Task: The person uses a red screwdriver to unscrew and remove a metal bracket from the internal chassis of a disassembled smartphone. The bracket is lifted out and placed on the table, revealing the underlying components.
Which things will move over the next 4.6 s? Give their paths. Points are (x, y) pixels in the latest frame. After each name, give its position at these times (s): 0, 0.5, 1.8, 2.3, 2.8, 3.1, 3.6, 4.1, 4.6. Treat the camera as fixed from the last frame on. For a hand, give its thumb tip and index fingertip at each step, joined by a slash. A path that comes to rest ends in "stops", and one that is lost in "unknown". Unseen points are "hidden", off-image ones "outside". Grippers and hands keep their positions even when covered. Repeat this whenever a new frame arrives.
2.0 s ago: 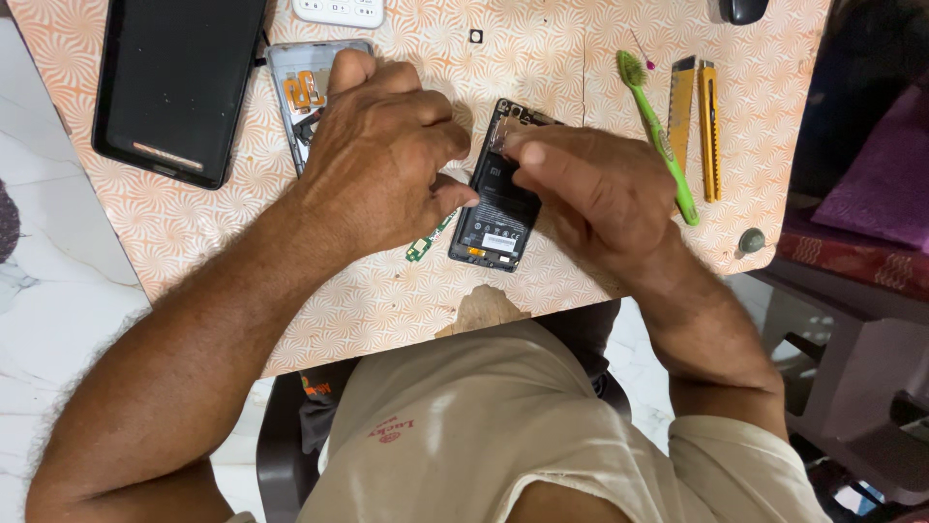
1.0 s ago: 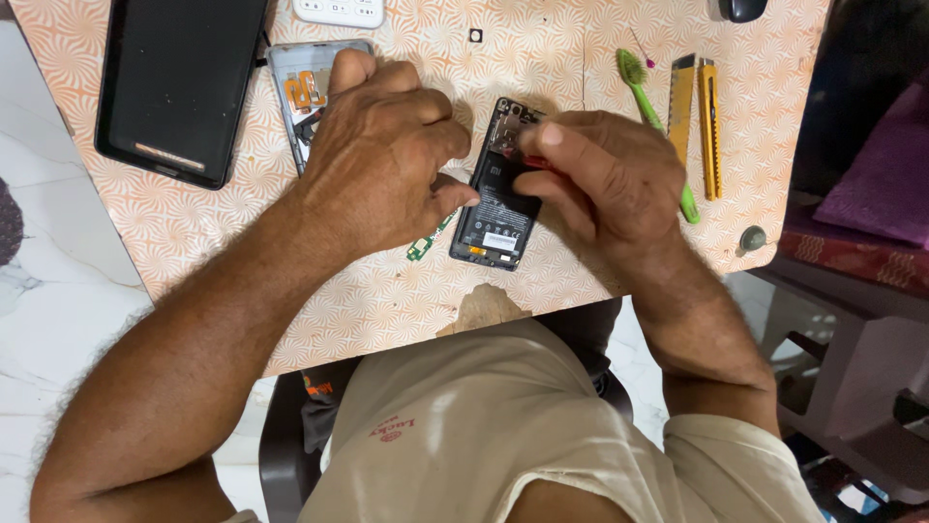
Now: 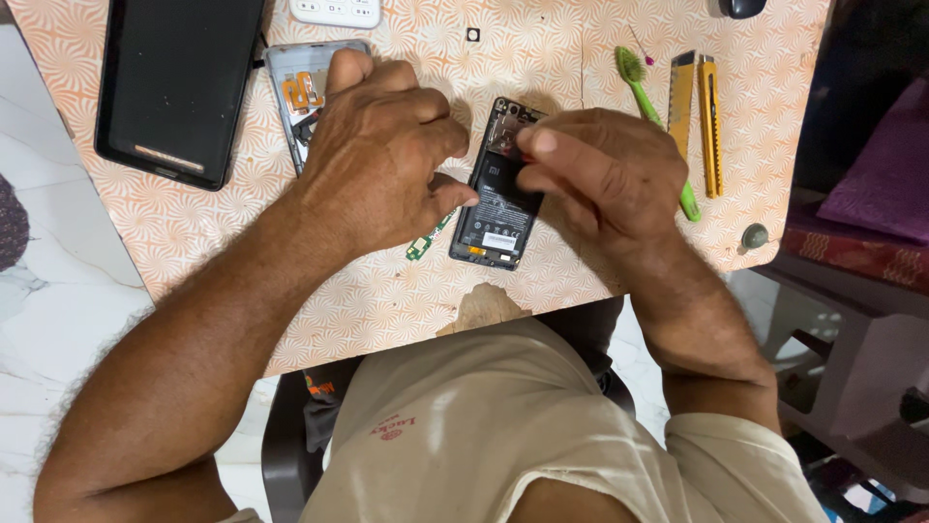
red screwdriver: (525, 155) (522, 156) (515, 152) hidden hidden hidden hidden hidden (625, 107)
left hand: (466, 206)/(458, 152) (468, 209)/(461, 155) (466, 208)/(458, 147) (473, 212)/(458, 144) (474, 214)/(460, 144) (475, 212)/(461, 141) (472, 211)/(458, 142) (476, 211)/(463, 141) (418, 100)/(390, 107)
right hand: (507, 174)/(532, 136) (501, 171)/(521, 127) (510, 184)/(526, 148) (526, 153)/(528, 122) (521, 157)/(522, 134) (503, 159)/(518, 134) (503, 173)/(510, 150) (511, 170)/(528, 146) (609, 106)/(659, 39)

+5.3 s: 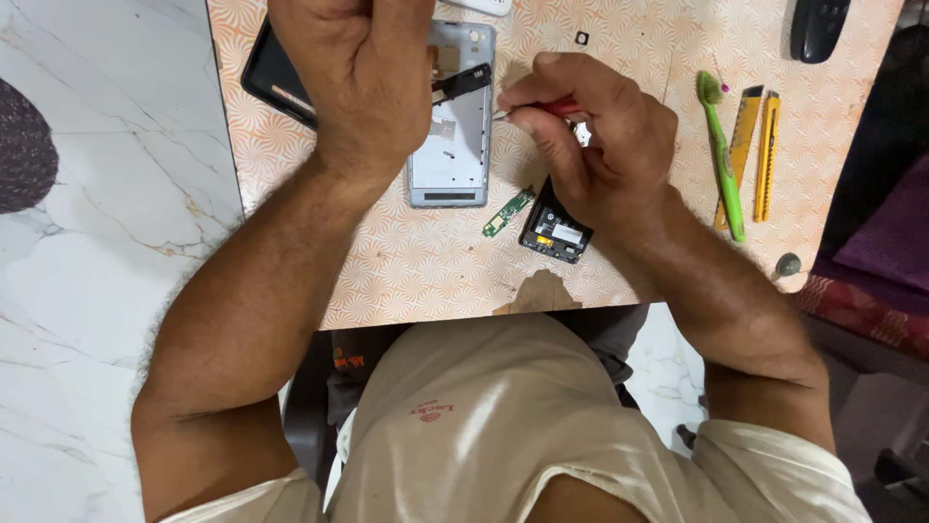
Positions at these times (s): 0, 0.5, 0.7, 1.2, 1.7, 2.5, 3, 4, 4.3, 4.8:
red screwdriver: (552, 108) (542, 112) (556, 112) (761, 80) (714, 92) (710, 102) (712, 102) (707, 102) (710, 102) (745, 116)
left hand: outside/(423, 33) outside/(434, 38) outside/(455, 35) (561, 126)/(560, 107) (572, 126)/(560, 117) (571, 122)/(562, 119) (567, 123)/(559, 121) (572, 128)/(566, 127) (572, 133)/(560, 122) (552, 169)/(567, 124)
right hand: (514, 114)/(550, 65) (504, 121)/(530, 73) (513, 115)/(549, 65) (755, 80)/(841, 13) (697, 90)/(791, 28) (695, 101)/(782, 46) (694, 101)/(788, 41) (687, 96)/(776, 41) (692, 100)/(778, 48) (722, 114)/(799, 72)

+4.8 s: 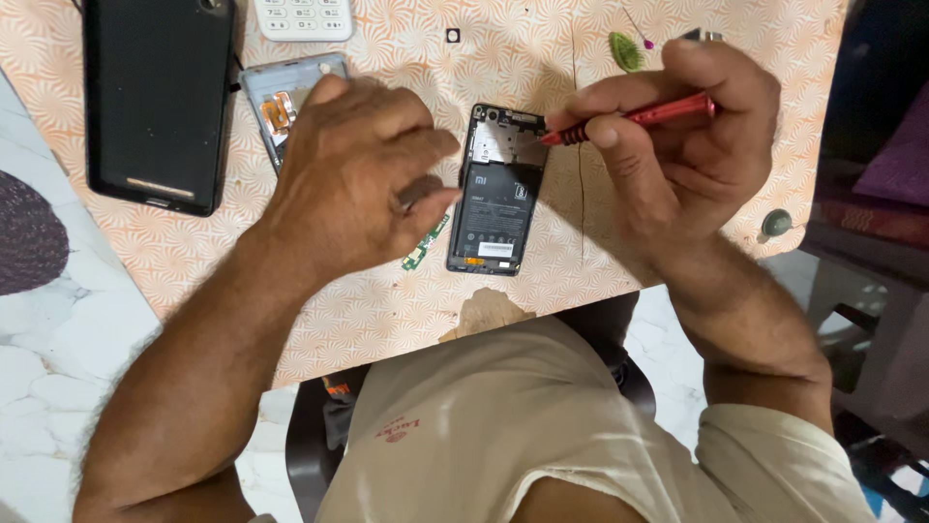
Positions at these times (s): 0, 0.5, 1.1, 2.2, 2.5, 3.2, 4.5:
red screwdriver: (627, 122) (594, 121) (577, 129) (574, 128) (603, 112) (582, 124) (513, 135)
left hand: (453, 197)/(449, 151) (466, 218)/(463, 163) (466, 220)/(462, 161) (466, 221)/(462, 163) (467, 220)/(463, 162) (466, 222)/(463, 162) (460, 225)/(457, 165)
right hand: (604, 120)/(675, 62) (574, 133)/(631, 64) (555, 140)/(603, 77) (551, 144)/(587, 79) (583, 117)/(643, 53) (557, 135)/(607, 72) (516, 157)/(542, 103)

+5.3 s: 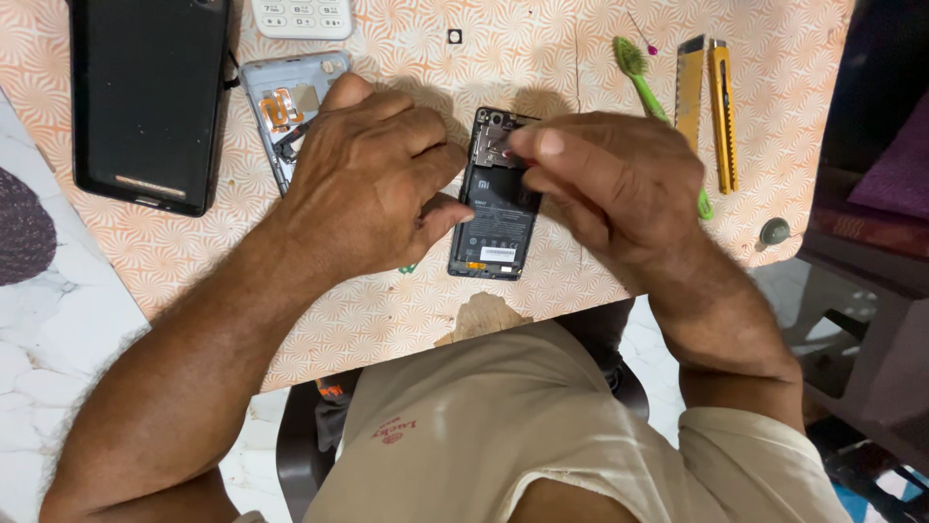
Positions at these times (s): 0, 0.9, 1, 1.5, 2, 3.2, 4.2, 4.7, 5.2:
red screwdriver: (515, 155) (508, 159) (509, 159) (507, 152) (526, 156) (507, 170) (618, 134) (526, 127) (658, 87)
left hand: (459, 223)/(457, 163) (458, 223)/(454, 162) (458, 222)/(454, 159) (458, 223)/(455, 159) (458, 223)/(457, 161) (460, 221)/(457, 158) (477, 195)/(468, 160) (482, 166)/(470, 145) (519, 118)/(530, 101)
right hand: (516, 183)/(539, 137) (499, 199)/(512, 166) (508, 193)/(524, 160) (506, 158)/(538, 122) (512, 156)/(532, 110) (501, 164)/(493, 137) (570, 133)/(573, 144) (479, 151)/(478, 163) (579, 110)/(575, 127)

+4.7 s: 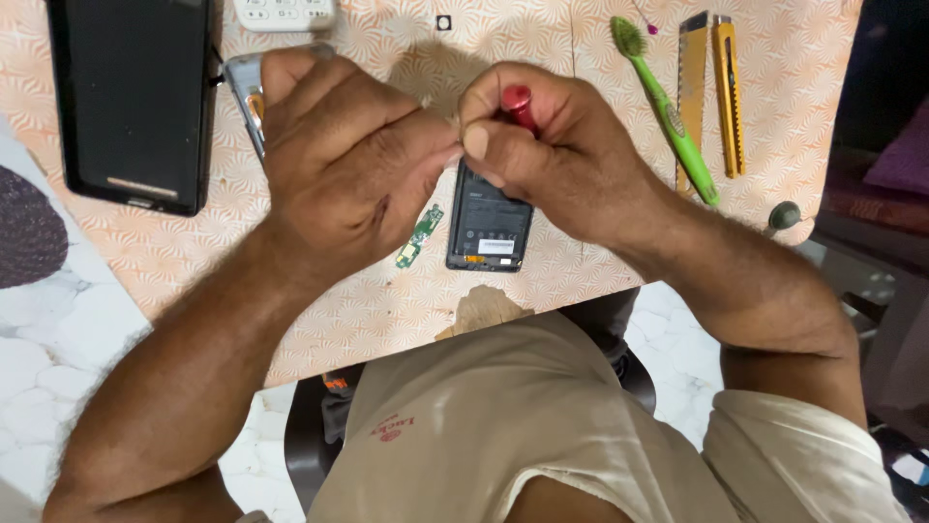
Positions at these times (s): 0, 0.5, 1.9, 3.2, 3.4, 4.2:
red screwdriver: (518, 108) (650, 55) (642, 39) (647, 25) (646, 26) (641, 34)
left hand: (473, 149)/(458, 126) (506, 95)/(514, 76) (496, 82)/(477, 59) (503, 74)/(489, 54) stops
right hand: (471, 134)/(470, 147) (567, 83)/(565, 102) (652, 42)/outside (667, 27)/outside (668, 26)/outside (657, 29)/outside

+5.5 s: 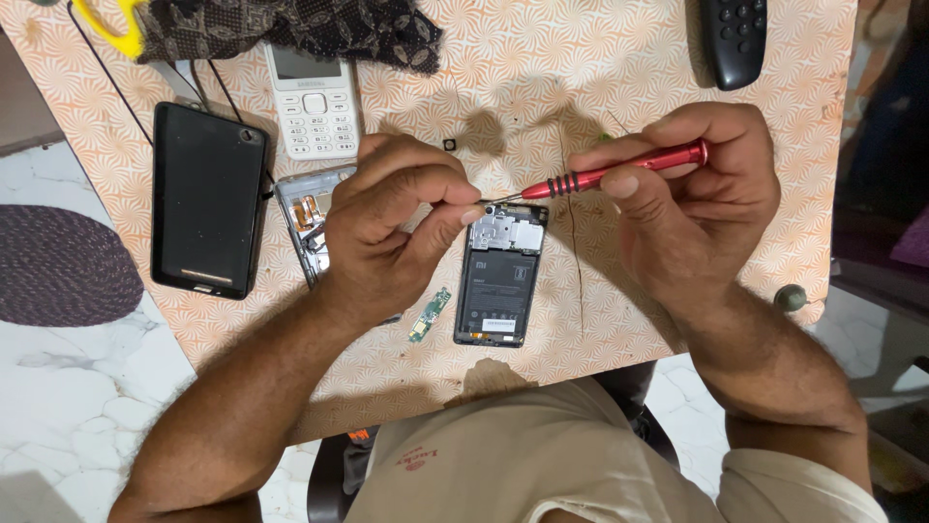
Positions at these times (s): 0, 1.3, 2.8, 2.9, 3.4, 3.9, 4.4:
red screwdriver: (607, 173) (613, 183) (547, 205) (546, 206) (543, 204) (543, 204) (502, 204)
left hand: (484, 212)/(468, 194) (485, 222)/(472, 205) (433, 299)/(482, 239) (437, 296)/(484, 238) (448, 292)/(485, 237) stops
right hand: (625, 171)/(665, 132) (623, 183)/(669, 145) (553, 225)/(577, 186) (549, 228)/(569, 188) (539, 216)/(557, 180) (531, 214)/(555, 179) (506, 221)/(510, 184)

